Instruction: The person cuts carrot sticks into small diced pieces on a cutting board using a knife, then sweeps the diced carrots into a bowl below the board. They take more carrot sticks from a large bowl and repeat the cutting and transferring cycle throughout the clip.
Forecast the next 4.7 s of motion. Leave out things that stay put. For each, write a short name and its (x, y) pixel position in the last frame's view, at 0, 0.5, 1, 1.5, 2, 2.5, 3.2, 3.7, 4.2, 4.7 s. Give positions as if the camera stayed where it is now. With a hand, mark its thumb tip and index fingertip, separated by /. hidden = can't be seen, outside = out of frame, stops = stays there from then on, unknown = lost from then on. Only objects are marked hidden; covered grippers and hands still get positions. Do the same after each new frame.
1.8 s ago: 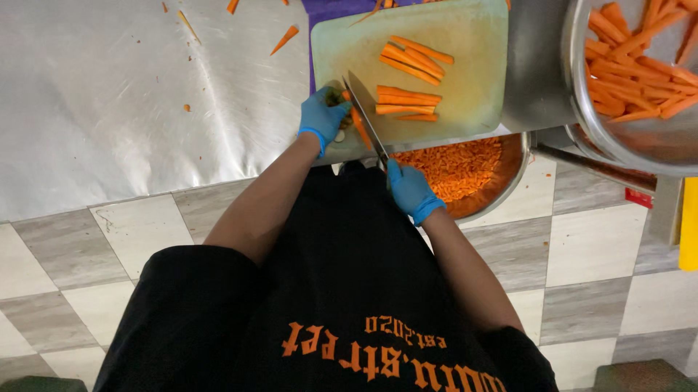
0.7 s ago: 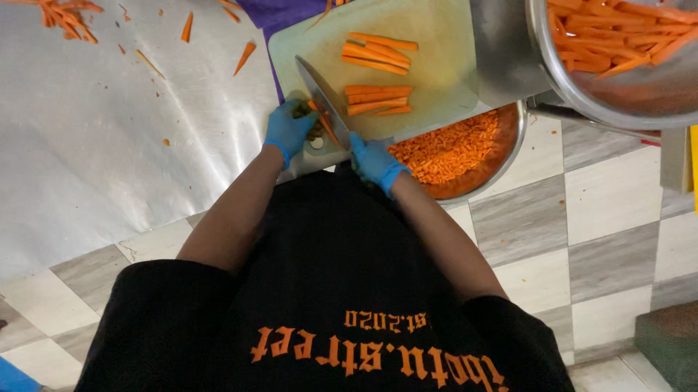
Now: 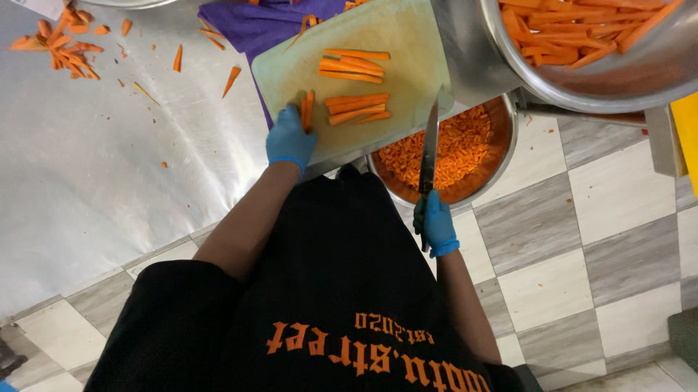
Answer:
kitchen knife: (429, 163) (423, 165) (416, 166) (383, 147) (324, 132) (325, 126) (308, 124) (414, 139) (401, 159) (428, 156)
carrot stick: (308, 111) (338, 83) stops
carrot stick: (357, 107) (357, 107) (357, 105) (306, 113) (314, 127) (314, 125) (314, 125) (316, 112) (285, 111) (360, 96)
left hand: (313, 129)/(297, 108) (328, 89)/(333, 74) (342, 117)/(336, 100) (309, 139)/(306, 128) (323, 141)/(324, 140) (326, 141)/(327, 141) (319, 144)/(322, 142) (327, 123)/(321, 125) (286, 131)/(278, 114) (348, 114)/(345, 102)
right hand: (435, 190)/(421, 212) (428, 193)/(418, 213) (423, 193)/(413, 212) (397, 181)/(395, 195) (351, 162)/(357, 178) (350, 161)/(362, 175) (328, 148)/(339, 159) (424, 167)/(413, 193) (411, 190)/(404, 213) (433, 186)/(422, 206)

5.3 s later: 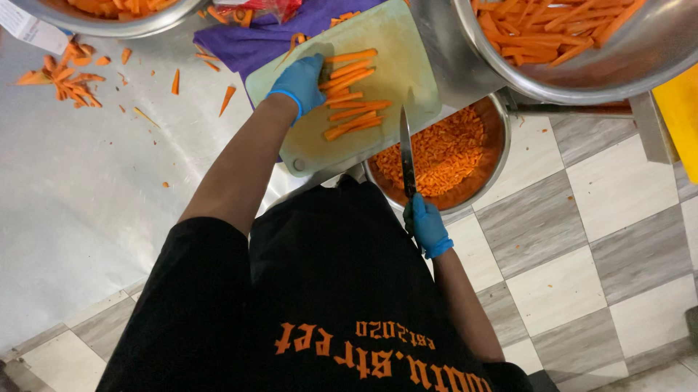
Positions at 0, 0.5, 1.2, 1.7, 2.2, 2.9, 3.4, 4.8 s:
kitchen knife: (408, 163) (354, 145) (315, 146) (316, 135) (313, 137) (407, 158) (384, 122) (391, 99)
carrot stick: (347, 81) (299, 139) (307, 135) (306, 131) (306, 139) (357, 120) hidden hidden
left hand: (326, 91)/(324, 63) (312, 151)/(308, 147) (320, 152)/(310, 147) (322, 154)/(312, 148) (306, 156)/(298, 138) (355, 129)/(355, 125) (360, 83)/(352, 46) (292, 105)/(285, 91)
right hand: (417, 194)/(409, 212) (377, 181)/(379, 189) (339, 174)/(352, 176) (339, 166)/(353, 172) (339, 158)/(347, 180) (416, 187)/(409, 205) (394, 158)/(392, 168) (397, 134)/(398, 145)

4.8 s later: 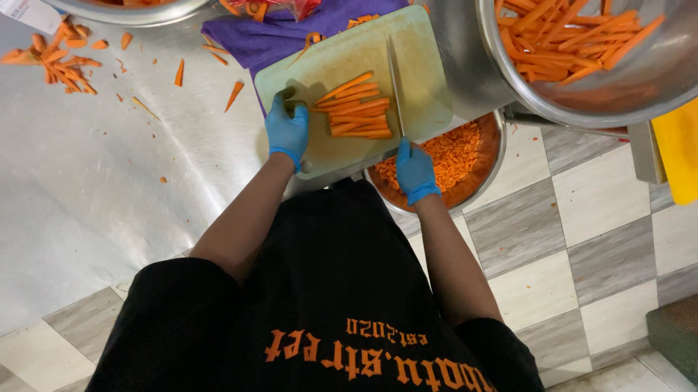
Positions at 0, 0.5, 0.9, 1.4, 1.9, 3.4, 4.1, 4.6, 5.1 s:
kitchen knife: (398, 102) (382, 101) (387, 99) (383, 99) (398, 91) (371, 105) (370, 109) (362, 105) (353, 107)
left hand: (300, 104)/(293, 88) (307, 115)/(300, 99) (306, 109)/(303, 94) (302, 116)/(294, 91) (368, 148)/(348, 70) (372, 140)/(355, 92) (361, 145)/(348, 100) (354, 152)/(334, 100) (351, 148)/(337, 103)
right hand: (402, 139)/(401, 149) (394, 140)/(395, 147) (398, 139)/(398, 145) (397, 139)/(397, 145) (404, 132)/(402, 137) (381, 135)/(389, 153) (380, 140)/(387, 158) (375, 135)/(380, 152) (364, 133)/(373, 151)

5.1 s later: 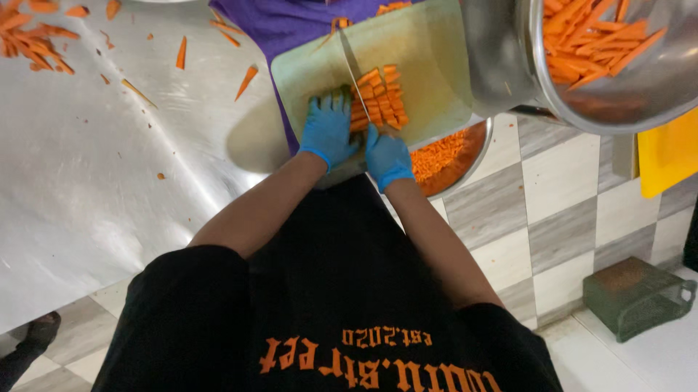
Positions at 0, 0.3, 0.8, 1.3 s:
kitchen knife: (360, 94) (363, 108) (349, 115) (432, 181)
bunch of carrot sticks: (369, 103) (366, 103) (370, 105) (397, 114)
left hand: (358, 138)/(345, 89) (345, 145)/(337, 76) (344, 149)/(348, 80) (378, 145)/(424, 89)
right hand: (372, 123)/(377, 140) (379, 145)/(379, 156) (357, 142)/(363, 155) (437, 212)/(424, 232)

